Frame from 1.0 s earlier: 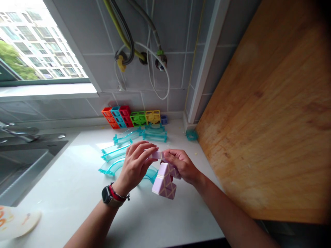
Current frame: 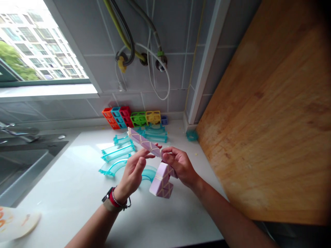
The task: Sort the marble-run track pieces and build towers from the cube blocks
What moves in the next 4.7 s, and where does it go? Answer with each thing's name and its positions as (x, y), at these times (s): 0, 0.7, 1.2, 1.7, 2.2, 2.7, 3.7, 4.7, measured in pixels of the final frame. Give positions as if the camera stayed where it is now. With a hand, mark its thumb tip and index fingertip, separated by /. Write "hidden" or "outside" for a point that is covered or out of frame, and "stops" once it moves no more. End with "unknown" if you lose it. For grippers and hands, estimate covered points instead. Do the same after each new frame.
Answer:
lilac snake twist puzzle: (161, 167) (148, 160) (154, 151) (167, 192) (160, 171) (160, 161) (165, 149) (163, 151)
left hand: (142, 155)/(156, 149) (140, 145)/(149, 143) (160, 160)/(159, 154) (161, 204)/(166, 194) (153, 173)/(154, 165) (155, 162)/(154, 157) (156, 153)/(153, 149) (155, 157)/(154, 158)
right hand: (162, 155)/(160, 156) (159, 163)/(156, 168) (161, 157)/(160, 158) (170, 148)/(161, 163) (182, 142)/(175, 144) (170, 153)/(165, 146) (161, 154)/(162, 155) (159, 162)/(158, 160)

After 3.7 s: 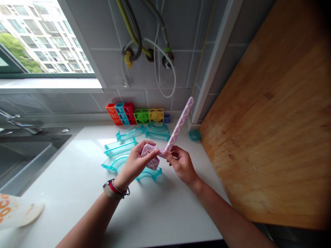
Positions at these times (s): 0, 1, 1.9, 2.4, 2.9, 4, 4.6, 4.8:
lilac snake twist puzzle: (168, 147) (166, 149) (176, 148) (181, 157) (181, 154) (180, 167) (181, 170) (180, 173)
left hand: (159, 151)/(155, 147) (158, 155)/(156, 155) (156, 149)/(157, 152) (153, 145)/(159, 151) (150, 144)/(156, 146) (156, 149)/(162, 154) (162, 155)/(169, 158) (162, 154)/(169, 158)
right hand: (164, 152)/(164, 153) (162, 159)/(161, 158) (169, 152)/(168, 148) (165, 155)/(166, 151) (171, 151)/(171, 147) (164, 158)/(160, 150) (164, 159)/(160, 150) (162, 160)/(163, 144)

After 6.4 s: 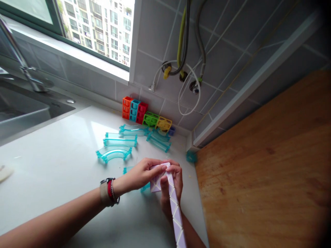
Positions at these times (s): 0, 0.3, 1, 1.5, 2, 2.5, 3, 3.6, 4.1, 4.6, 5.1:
lilac snake twist puzzle: (173, 193) (173, 191) (176, 193) (187, 194) (186, 191) (177, 190) (170, 188) (151, 186) (143, 182) (138, 186) (138, 187)
left hand: (168, 167)/(167, 176) (166, 165)/(164, 174) (165, 172)/(162, 180) (164, 178)/(152, 178) (158, 166)/(168, 160) (159, 159)/(163, 150) (159, 153)/(158, 144) (158, 156)/(159, 157) (162, 161)/(160, 167) (166, 162)/(163, 179) (160, 162)/(156, 183)
right hand: (165, 179)/(166, 172) (167, 182)/(166, 169) (165, 174)/(164, 182) (168, 171)/(170, 189) (166, 170)/(170, 185) (162, 173)/(165, 162) (160, 175)/(166, 163) (152, 178)/(154, 167) (174, 164)/(171, 166) (167, 165)/(161, 171) (165, 168)/(163, 172)

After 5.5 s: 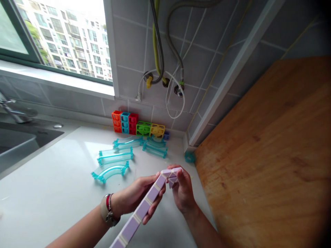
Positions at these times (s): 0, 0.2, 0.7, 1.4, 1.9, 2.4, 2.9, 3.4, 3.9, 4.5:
lilac snake twist puzzle: (149, 198) (150, 199) (152, 207) (146, 210) (163, 217) (153, 215) (150, 218) (148, 218) (149, 216) (144, 214)
left hand: (160, 174)/(164, 195) (164, 181)/(162, 204) (167, 176)/(168, 194) (161, 177)/(157, 207) (170, 195)/(178, 236) (163, 181)/(170, 209) (163, 184)/(164, 217) (162, 177)/(165, 204) (163, 173)/(170, 188) (159, 172)/(166, 190)
right hand: (179, 170)/(170, 171) (184, 168)/(171, 165) (173, 168)/(168, 181) (177, 176)/(166, 170) (192, 171)/(178, 184) (170, 170)/(172, 185) (172, 175)/(176, 190) (177, 172)/(172, 187) (171, 170)/(169, 185) (172, 173)/(169, 181)

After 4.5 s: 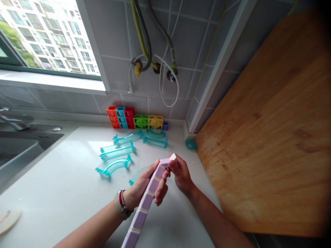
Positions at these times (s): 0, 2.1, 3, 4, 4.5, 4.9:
lilac snake twist puzzle: (147, 200) (150, 208) (151, 208) (152, 197) (165, 182) (123, 165)
left hand: (159, 161)/(166, 177) (170, 165)/(176, 171) (169, 174)/(179, 197) (160, 163)/(174, 184) (162, 200)/(164, 188) unknown

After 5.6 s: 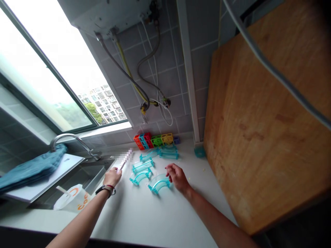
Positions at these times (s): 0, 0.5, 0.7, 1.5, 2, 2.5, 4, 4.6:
lilac snake twist puzzle: (122, 165) (127, 165) (130, 163) (115, 187) stops
curved teal track piece: (160, 183) (160, 183) (160, 183) (160, 183) (160, 183) (160, 183) (153, 179) (154, 187)
left hand: (122, 169)/(118, 169) (126, 170)/(123, 168) (128, 167)/(125, 166) (123, 219)/(125, 225) (130, 219)/(133, 223) (157, 193)/(154, 181) (147, 185)/(146, 176) (152, 190)/(152, 178)
right hand: (167, 166)/(165, 169) (162, 171)/(162, 177) (162, 172)/(161, 178) (165, 171)/(165, 177) (164, 175)/(164, 175) (171, 169)/(172, 170) (162, 181)/(165, 173) (154, 194)/(155, 184)

